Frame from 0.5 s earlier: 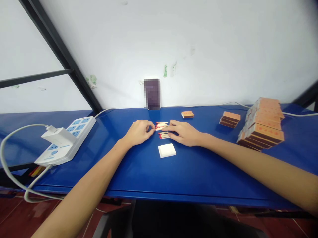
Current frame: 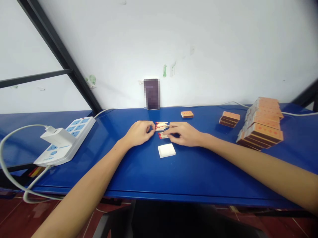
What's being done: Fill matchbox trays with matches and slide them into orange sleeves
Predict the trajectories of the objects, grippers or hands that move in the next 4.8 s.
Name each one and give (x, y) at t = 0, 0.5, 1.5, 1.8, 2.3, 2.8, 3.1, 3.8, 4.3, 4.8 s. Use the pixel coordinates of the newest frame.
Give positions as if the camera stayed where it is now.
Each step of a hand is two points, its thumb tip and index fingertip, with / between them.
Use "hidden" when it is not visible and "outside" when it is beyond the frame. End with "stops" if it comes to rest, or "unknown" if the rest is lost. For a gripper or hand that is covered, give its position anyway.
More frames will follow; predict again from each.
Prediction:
left hand: (153, 131)/(154, 131) (153, 131)/(154, 131) (152, 131)/(155, 131) (150, 131)/(155, 131) (152, 132)/(154, 130) (153, 131)/(154, 131) (154, 130)/(155, 129) (155, 133)/(157, 134) (160, 134)/(161, 135) (162, 137)/(161, 136)
right hand: (169, 135)/(162, 136) (169, 139)/(163, 140) (169, 138)/(161, 137) (168, 137)/(161, 134) (167, 136)/(161, 130) (167, 136)/(161, 131) (167, 135)/(164, 133) (173, 134)/(169, 133) (169, 135)/(165, 132) (167, 136)/(165, 136)

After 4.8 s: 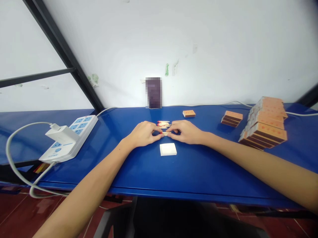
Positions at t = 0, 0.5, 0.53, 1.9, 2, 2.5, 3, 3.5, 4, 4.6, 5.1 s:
bunch of red-tipped matches: (166, 134) (166, 134) (166, 134) (165, 133) (165, 134) (165, 132) (165, 132) (166, 133) (165, 132) (167, 141) (168, 148)
left hand: (164, 135)/(163, 134) (163, 135)/(161, 135) (163, 135)/(161, 135) (164, 134)/(160, 135) (164, 134)/(160, 134) (163, 134)/(161, 130) (164, 134)/(161, 131) (164, 136)/(161, 132) (161, 135)/(160, 132) (167, 145)/(159, 150) (166, 153)/(164, 155)
right hand: (168, 135)/(167, 135) (168, 135)/(168, 136) (168, 135)/(168, 136) (167, 133)/(169, 134) (167, 133)/(169, 135) (167, 134)/(167, 135) (167, 133)/(168, 132) (167, 134)/(164, 129) (167, 134)/(165, 130) (169, 143)/(179, 148) (170, 152)/(182, 155)

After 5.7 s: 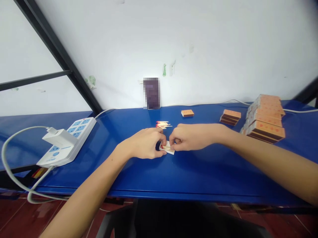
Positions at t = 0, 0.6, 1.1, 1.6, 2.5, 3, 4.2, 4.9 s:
left hand: (165, 153)/(163, 149) (167, 151)/(166, 146) (169, 153)/(165, 149) (170, 152)/(163, 149) (173, 151)/(163, 142) (153, 130)/(154, 129) (154, 131)/(157, 128) (155, 131)/(158, 130)
right hand: (172, 149)/(181, 152) (172, 148)/(180, 151) (173, 148)/(185, 150) (174, 147)/(182, 152) (172, 128)/(171, 131) (169, 131)/(163, 130) (171, 130)/(165, 131) (170, 131)/(162, 128)

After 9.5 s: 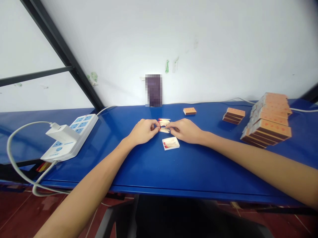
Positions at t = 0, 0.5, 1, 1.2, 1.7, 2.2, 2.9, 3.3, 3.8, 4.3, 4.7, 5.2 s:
left hand: (158, 128)/(159, 130) (156, 129)/(159, 128) (156, 127)/(164, 127) (156, 128)/(166, 127) (157, 129)/(167, 126) (157, 127)/(161, 126) (158, 125)/(158, 126) stops
right hand: (171, 129)/(165, 130) (172, 127)/(168, 125) (172, 127)/(166, 126) (172, 128)/(166, 127) (172, 129)/(163, 128) (172, 128)/(166, 129) (172, 128)/(165, 125) (171, 128)/(164, 123) (172, 128)/(164, 126) stops

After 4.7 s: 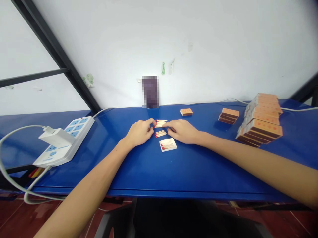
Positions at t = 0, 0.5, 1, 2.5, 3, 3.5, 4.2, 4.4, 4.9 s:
bunch of red-tipped matches: (160, 134) (160, 134) (161, 133) (162, 133) (162, 132) (162, 133) (168, 141) stops
left hand: (151, 129)/(155, 126) (152, 129)/(155, 128) (158, 131)/(156, 131) (161, 134)/(158, 135) (162, 134)/(159, 134) (159, 134)/(158, 136) (167, 143)/(162, 146) (166, 142)/(162, 145) (162, 137)/(160, 140)
right hand: (168, 130)/(162, 128) (169, 130)/(162, 128) (169, 130)/(162, 130) (164, 133)/(166, 135) (164, 133)/(168, 135) (165, 133)/(167, 133) (171, 144)/(177, 147) (172, 143)/(174, 144) (173, 155)/(170, 159)

